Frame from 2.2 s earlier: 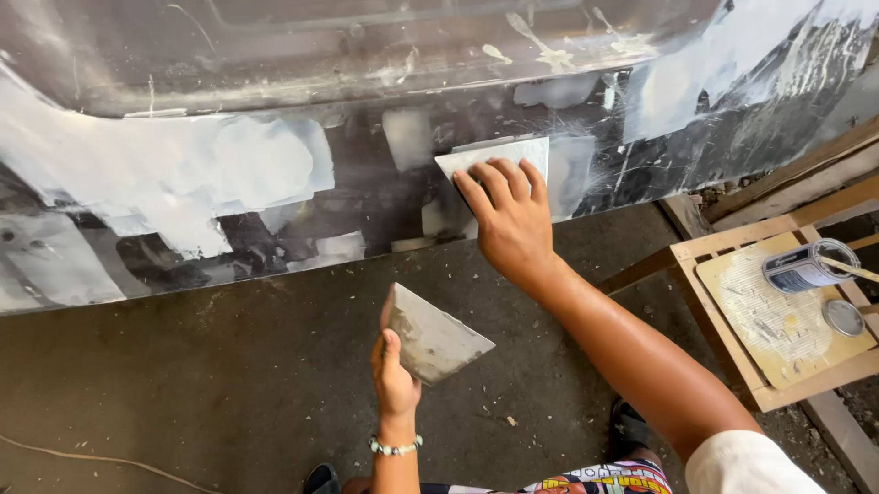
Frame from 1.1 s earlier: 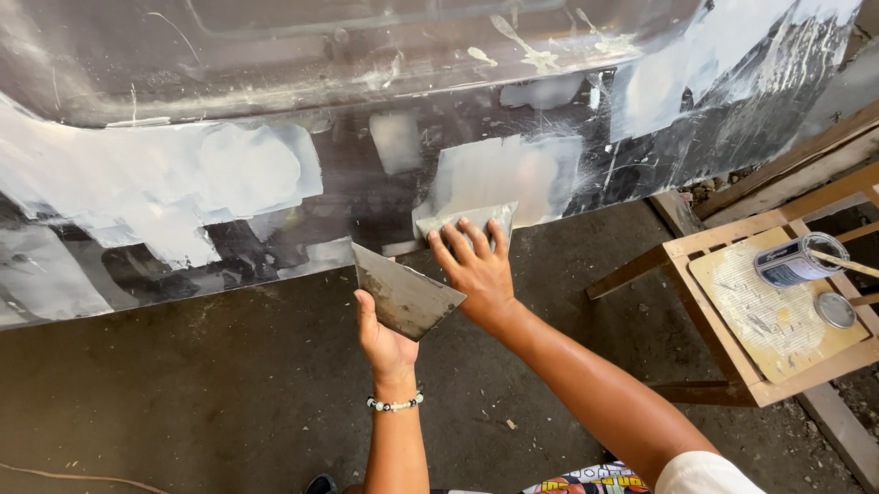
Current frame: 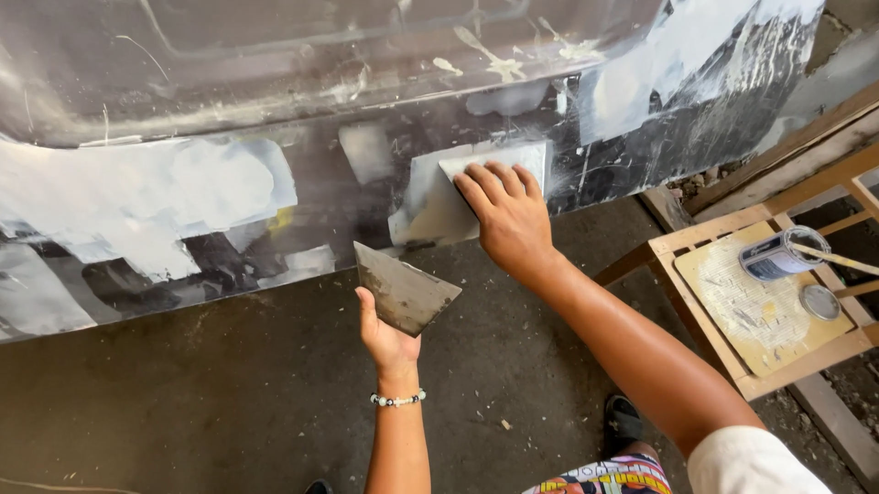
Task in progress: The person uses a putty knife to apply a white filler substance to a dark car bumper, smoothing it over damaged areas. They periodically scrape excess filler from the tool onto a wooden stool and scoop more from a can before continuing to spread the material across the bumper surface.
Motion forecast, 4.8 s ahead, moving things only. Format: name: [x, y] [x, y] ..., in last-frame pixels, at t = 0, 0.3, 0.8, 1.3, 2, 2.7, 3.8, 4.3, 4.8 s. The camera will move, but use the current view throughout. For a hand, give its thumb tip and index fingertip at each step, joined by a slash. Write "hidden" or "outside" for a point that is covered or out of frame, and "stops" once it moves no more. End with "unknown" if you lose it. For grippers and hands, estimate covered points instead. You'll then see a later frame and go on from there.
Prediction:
trapezoid metal putty knife: [500, 167] [522, 150] [518, 183] [510, 243] [514, 347] [536, 301] [498, 339] [536, 357] [526, 292]
trapezoid metal putty knife: [402, 292] [410, 295] [413, 296] [409, 293] [468, 299] [512, 301] [481, 350] [450, 316] [488, 313]
left hand: [357, 291]/[383, 267] [364, 294]/[390, 266] [367, 293]/[392, 264] [366, 289]/[390, 261] [425, 288]/[445, 284] [515, 325]/[506, 302] [466, 303]/[490, 308] [416, 305]/[427, 306] [486, 336]/[480, 328]
right hand: [487, 205]/[462, 175] [518, 183]/[491, 153] [498, 217]/[481, 189] [500, 275]/[480, 249] [533, 330]/[517, 312] [553, 280]/[541, 260] [511, 278]/[487, 289] [559, 339]/[542, 330] [540, 284]/[538, 261]

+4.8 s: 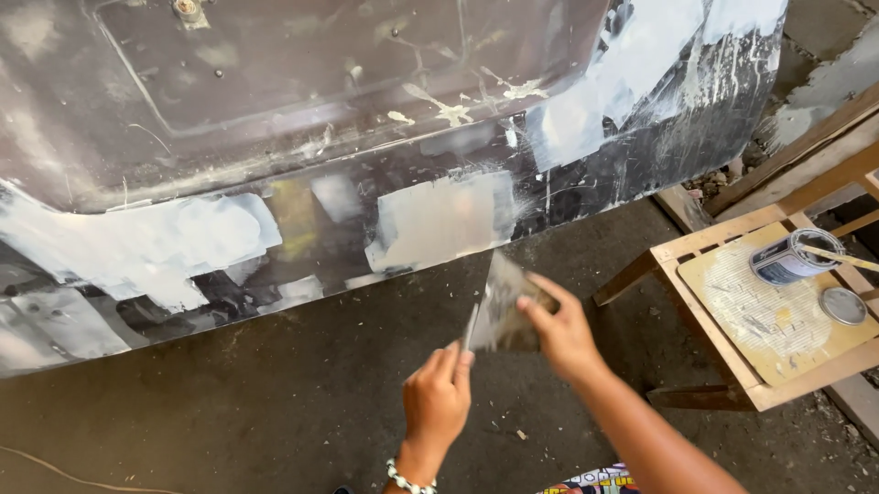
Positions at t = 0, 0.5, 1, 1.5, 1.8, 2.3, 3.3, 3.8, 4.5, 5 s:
trapezoid metal putty knife: [508, 307] [482, 178] [483, 197] [486, 249] [491, 295] [522, 176] [498, 295] [473, 213] [470, 299] [616, 321]
trapezoid metal putty knife: [470, 329] [411, 317] [406, 318] [405, 322] [401, 325] [416, 311] [415, 326] [426, 353] [406, 348] [554, 311]
left hand: [467, 353]/[463, 345] [373, 316]/[396, 293] [364, 312]/[385, 283] [364, 312]/[388, 286] [361, 316]/[381, 287] [374, 302]/[396, 275] [374, 319]/[392, 304] [384, 342]/[404, 324] [364, 329]/[386, 303] [524, 285]/[538, 290]
right hand: [520, 300]/[521, 275] [478, 211]/[454, 185] [466, 225]/[453, 198] [470, 274]/[461, 251] [495, 313]/[475, 290] [518, 204]/[503, 177] [519, 323]/[500, 300] [478, 250]/[451, 214] [469, 324]/[456, 298] [627, 334]/[618, 316]

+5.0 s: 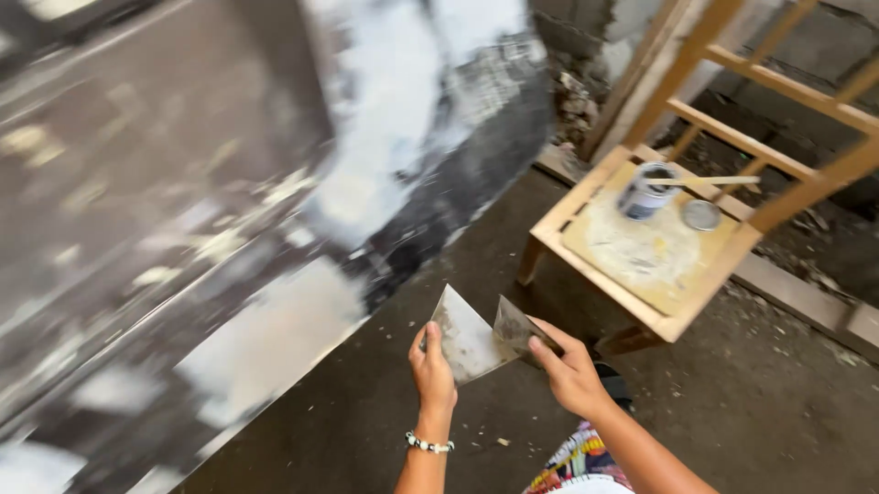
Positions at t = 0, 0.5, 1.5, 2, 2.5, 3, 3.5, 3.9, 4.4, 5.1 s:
trapezoid metal putty knife: [519, 331] [601, 312] [589, 267] [617, 253] [582, 236] [610, 197] [696, 116] [727, 72] [736, 61] [743, 53]
trapezoid metal putty knife: [466, 339] [548, 251] [562, 236] [553, 256] [559, 221] [568, 205] [591, 160] [657, 95] [701, 90] [744, 102]
left hand: [427, 327]/[446, 322] [516, 237]/[527, 237] [551, 227]/[547, 236] [533, 247]/[535, 252] [535, 219]/[561, 210] [547, 196]/[560, 188] [583, 158]/[583, 138] [640, 100]/[658, 69] [664, 83]/[696, 63] [716, 67]/[671, 61]
right hand: [531, 342]/[521, 324] [615, 307]/[600, 300] [595, 252]/[596, 254] [624, 245]/[618, 238] [598, 263]/[581, 227] [633, 222]/[613, 192] [719, 139]/[704, 115] [747, 105]/[732, 78] [754, 93]/[735, 58] [756, 91]/[737, 49]

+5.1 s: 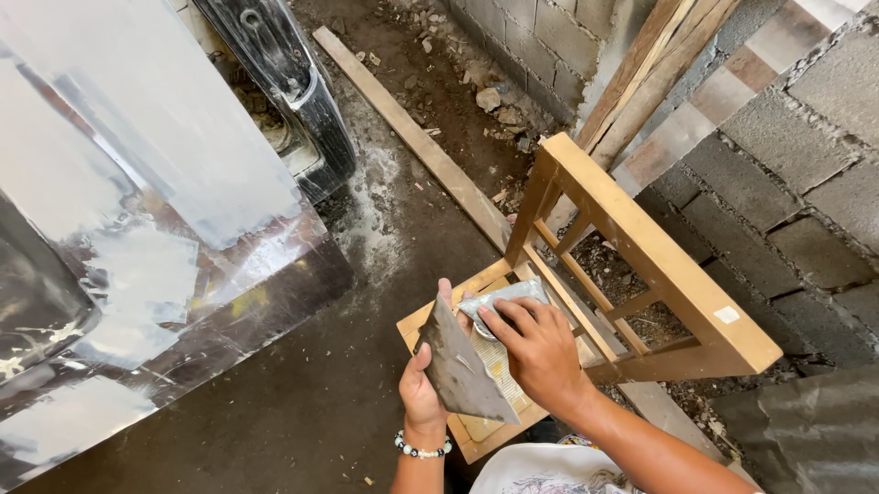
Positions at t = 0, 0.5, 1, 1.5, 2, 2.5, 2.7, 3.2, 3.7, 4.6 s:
trapezoid metal putty knife: [504, 302] [497, 306] [498, 301] [502, 304] [487, 317] [489, 294] [478, 363] [464, 384] [453, 351] [432, 325]
trapezoid metal putty knife: [459, 368] [421, 368] [431, 375] [456, 389] [423, 379] [437, 382] [413, 347] [442, 317] [434, 372] [412, 365]
left hand: [422, 345]/[444, 291] [398, 348]/[406, 291] [399, 354]/[414, 308] [417, 367]/[440, 314] [401, 357]/[418, 358] [424, 357]/[438, 361] [403, 337]/[424, 365] [434, 337]/[467, 332] [426, 341]/[459, 331] [384, 347]/[413, 338]
right hand: [511, 338]/[484, 308] [504, 334]/[482, 309] [503, 332]/[480, 304] [510, 340]/[480, 307] [499, 349]/[475, 324] [500, 328]/[480, 299] [495, 394]/[478, 380] [488, 407]/[465, 400] [475, 370]/[449, 362] [452, 348]/[429, 327]

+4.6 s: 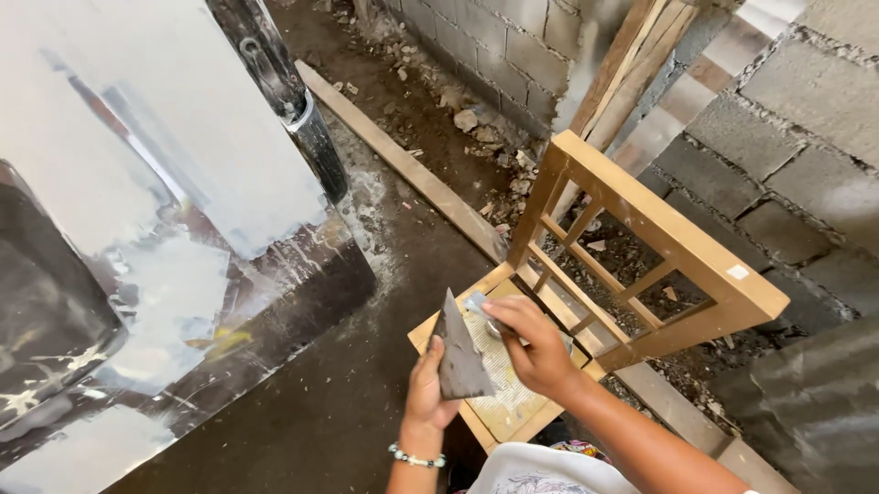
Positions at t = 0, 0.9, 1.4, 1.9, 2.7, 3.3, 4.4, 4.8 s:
trapezoid metal putty knife: [483, 307] [519, 341] [537, 341] [548, 352] [531, 317] [507, 317] [515, 310] [524, 329]
trapezoid metal putty knife: [459, 354] [494, 342] [514, 331] [511, 324] [493, 323] [489, 335] [501, 338] [487, 341]
left hand: [429, 339]/[455, 329] [485, 322]/[496, 318] [500, 319]/[510, 320] [494, 316]/[504, 318] [493, 331]/[490, 326] [505, 342]/[504, 341] [507, 347]/[502, 345] [492, 352]/[487, 348]
right hand: [504, 329]/[484, 308] [518, 304]/[506, 311] [534, 314]/[520, 328] [536, 321]/[529, 335] [535, 334]/[525, 317] [518, 343]/[506, 319] [526, 327]/[518, 311] [527, 320]/[528, 318]

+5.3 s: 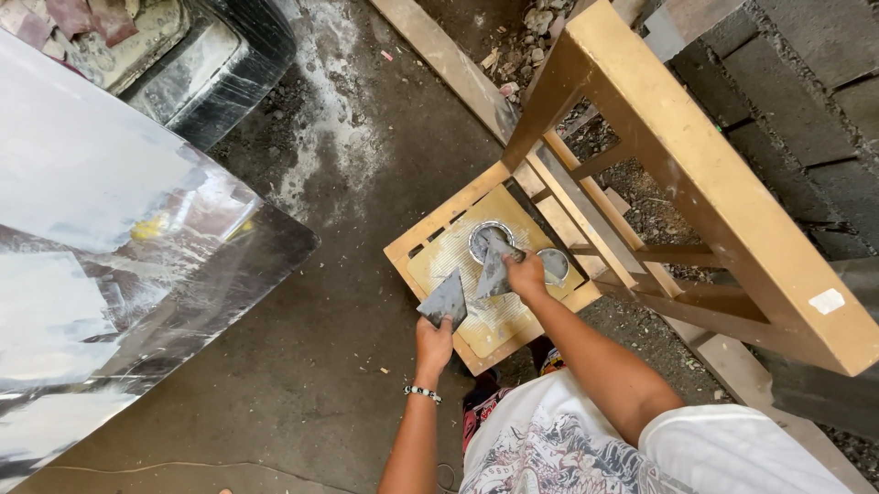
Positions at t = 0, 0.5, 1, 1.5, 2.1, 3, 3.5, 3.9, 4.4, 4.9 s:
trapezoid metal putty knife: [494, 269] [494, 276] [495, 293] [491, 285] [477, 285] [491, 286] [494, 270] [491, 261] [473, 343] [411, 426]
trapezoid metal putty knife: [445, 302] [443, 304] [444, 304] [436, 299] [455, 299] [427, 366] [428, 343] [429, 336] [419, 356] [403, 393]
left hand: [449, 314]/[447, 307] [448, 318]/[446, 311] [449, 318]/[447, 310] [440, 312]/[436, 304] [468, 314]/[463, 298] [431, 381]/[431, 377] [429, 358]/[431, 359] [432, 350]/[433, 343] [415, 367]/[415, 358] [407, 419]/[406, 400]
right hand: [504, 254]/[519, 250] [504, 262]/[515, 262] [506, 278]/[507, 284] [502, 269]/[505, 266] [477, 305]/[465, 281] [499, 270]/[496, 269] [503, 261]/[496, 264] [505, 264]/[502, 265] [478, 339]/[476, 323] [432, 450]/[407, 431]

